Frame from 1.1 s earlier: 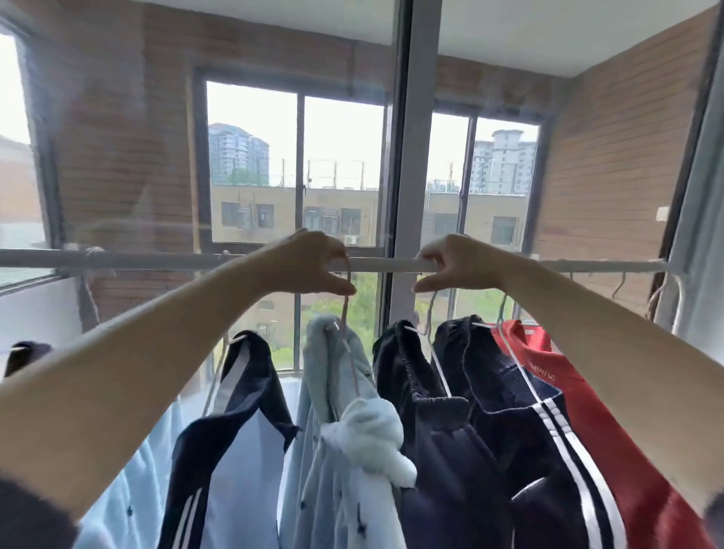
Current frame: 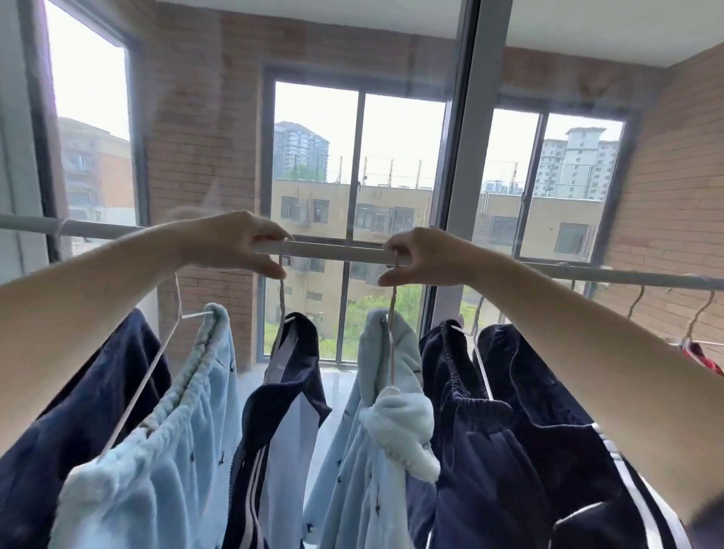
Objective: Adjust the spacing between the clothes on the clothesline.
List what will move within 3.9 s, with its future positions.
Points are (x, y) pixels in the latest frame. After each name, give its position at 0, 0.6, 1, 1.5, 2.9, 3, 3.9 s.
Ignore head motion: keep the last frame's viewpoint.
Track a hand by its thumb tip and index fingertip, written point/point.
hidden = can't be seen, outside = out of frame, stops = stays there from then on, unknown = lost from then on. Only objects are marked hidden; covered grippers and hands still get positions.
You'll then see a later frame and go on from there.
light blue fleece top on hanger: (379, 436) (365, 451) stops
navy and white jacket on hanger: (277, 436) (229, 444) (201, 442) (205, 447) (46, 452) stops
light blue fleece pants on hanger: (164, 453) (83, 444) (51, 433) (55, 438) outside stops
navy fleece garment on hanger: (79, 419) (79, 419) (79, 419) (79, 419) (61, 445) (58, 446) (47, 462)
left hand: (294, 274)/(299, 245) (178, 259)/(189, 244) (182, 258)/(183, 246) (187, 258)/(191, 242) outside outside outside
right hand: (373, 283)/(393, 271) (263, 265)/(276, 247) (260, 262)/(283, 239) (269, 266)/(291, 243) (21, 245)/(60, 228) (17, 244)/(60, 230) (22, 242)/(69, 212)

